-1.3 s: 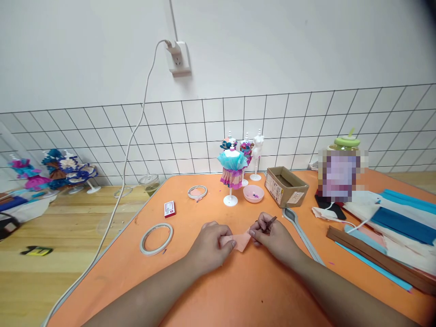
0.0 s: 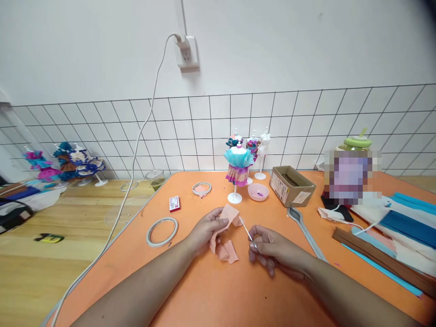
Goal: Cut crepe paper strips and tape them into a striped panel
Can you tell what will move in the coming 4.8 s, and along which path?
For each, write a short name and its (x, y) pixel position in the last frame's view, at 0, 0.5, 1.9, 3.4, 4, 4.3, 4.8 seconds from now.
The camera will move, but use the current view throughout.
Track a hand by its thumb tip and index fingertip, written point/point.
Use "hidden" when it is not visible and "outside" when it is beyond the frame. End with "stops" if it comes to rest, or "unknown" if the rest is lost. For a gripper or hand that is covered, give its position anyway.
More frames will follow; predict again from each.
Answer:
pink crepe paper strip: (223, 232) (227, 237) (229, 238) (226, 251) stops
small metal scissors: (249, 237) (248, 253) (248, 255) (250, 262) stops
left hand: (229, 221)/(234, 214) (233, 227)/(237, 218) (237, 239)/(240, 213) (237, 245)/(237, 244) (238, 246)/(235, 248) (235, 256)/(236, 253) (234, 248)/(234, 252)
right hand: (250, 246)/(251, 243) (249, 262)/(248, 260) (247, 264)/(247, 260) (254, 279)/(245, 268) (254, 279)/(244, 268) (256, 277)/(248, 271) (259, 278)/(246, 271)

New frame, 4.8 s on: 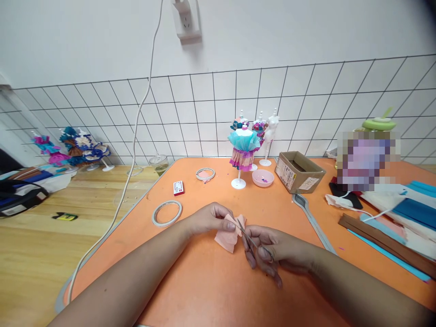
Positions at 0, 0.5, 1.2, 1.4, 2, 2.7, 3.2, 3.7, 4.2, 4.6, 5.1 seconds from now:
left hand: (236, 229)/(236, 233) (239, 227)/(236, 233) (237, 226)/(235, 228) (239, 227)/(235, 230) (240, 220)/(243, 218) (239, 228)/(235, 229) (237, 227)/(234, 227) (238, 230)/(233, 228) (239, 226)/(238, 219) (240, 223)/(238, 229) (240, 223)/(234, 228)
right hand: (260, 256)/(247, 250) (254, 257)/(243, 247) (255, 254)/(242, 249) (257, 254)/(242, 249) (249, 252)/(241, 244) (253, 252)/(242, 246) (252, 253)/(245, 248) (250, 255)/(248, 249) stops

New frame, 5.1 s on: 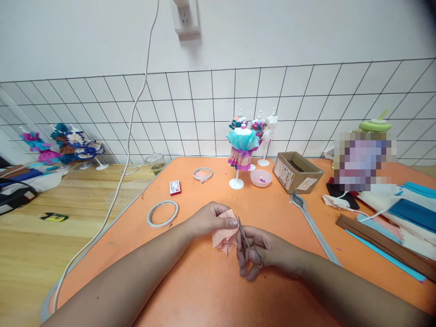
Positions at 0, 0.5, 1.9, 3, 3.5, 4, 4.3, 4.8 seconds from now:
pink crepe paper strip: (225, 232) (226, 234) (227, 234) (226, 240) (226, 242) stops
left hand: (238, 224)/(232, 229) (240, 227)/(235, 230) (242, 230)/(235, 232) (241, 227)/(238, 232) (241, 231)/(237, 234) (241, 233)/(237, 237) stops

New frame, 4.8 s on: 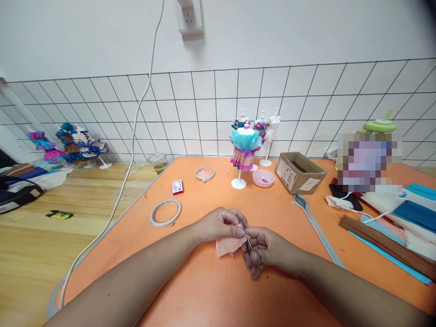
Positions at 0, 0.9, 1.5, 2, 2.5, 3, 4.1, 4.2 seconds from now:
pink crepe paper strip: (230, 244) (229, 246) (225, 214) (228, 218) (215, 206) (209, 207) (218, 212) (218, 212)
small pink crepe paper piece: hidden hidden hidden hidden (235, 202) (237, 198) (260, 186) hidden
small metal scissors: (250, 244) (250, 245) (268, 213) (270, 219) stops
left hand: (245, 235)/(242, 238) (247, 238)/(244, 239) (223, 190)/(228, 194) (226, 194)/(228, 192) (217, 186)/(218, 183) (202, 182)/(204, 175) (262, 201)/(259, 190) (262, 202)/(257, 200)
right hand: (250, 260)/(243, 252) (248, 261)/(241, 251) (267, 221)/(273, 217) (272, 227)/(268, 214) (237, 209)/(237, 215) (248, 195)/(246, 186) (268, 184)/(265, 185) (270, 181)/(268, 183)

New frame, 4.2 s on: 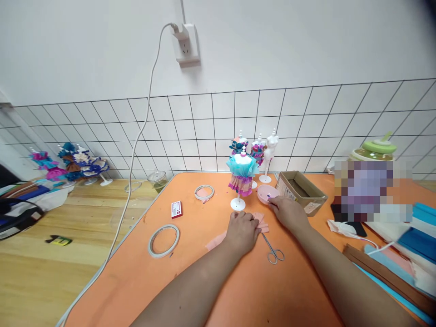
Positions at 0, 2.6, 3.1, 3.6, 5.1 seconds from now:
pink crepe paper strip: (218, 240) (234, 230) stops
purple crepe paper: hidden hidden hidden (270, 265) (220, 258)
left hand: (263, 228)/(258, 225) (243, 279)/(246, 246) (241, 280)/(245, 247) (244, 301)/(262, 245) (222, 265)/(230, 256)

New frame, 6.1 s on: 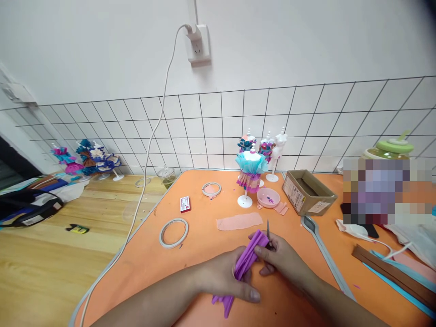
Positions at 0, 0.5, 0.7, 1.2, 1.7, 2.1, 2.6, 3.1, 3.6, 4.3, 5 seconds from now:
small metal scissors: (269, 236) (267, 237) (266, 241) (258, 275) (257, 275) (257, 275) (260, 273) (259, 277) stops
purple crepe paper: (242, 268) (238, 261) (225, 250) (224, 250) (229, 255) (229, 255) (229, 255) (229, 257) (228, 256) (228, 257) (228, 262)
left hand: (261, 297)/(264, 268) (252, 252)/(252, 264) (240, 237)/(239, 246) (241, 241)/(236, 247) (246, 254)/(242, 261) (247, 253)/(242, 261) (248, 253)/(241, 259) (247, 254)/(241, 263) (248, 252)/(240, 259) (247, 252)/(243, 261) (246, 253)/(247, 261)
right hand: (254, 247)/(254, 246) (256, 246)/(256, 240) (263, 251)/(258, 242) (253, 279)/(257, 282) (254, 287)/(260, 286) (255, 289)/(258, 284) (257, 287)/(260, 285) (256, 293)/(261, 287) (255, 292)/(259, 289) (257, 290)/(258, 291) (256, 294)/(259, 291)

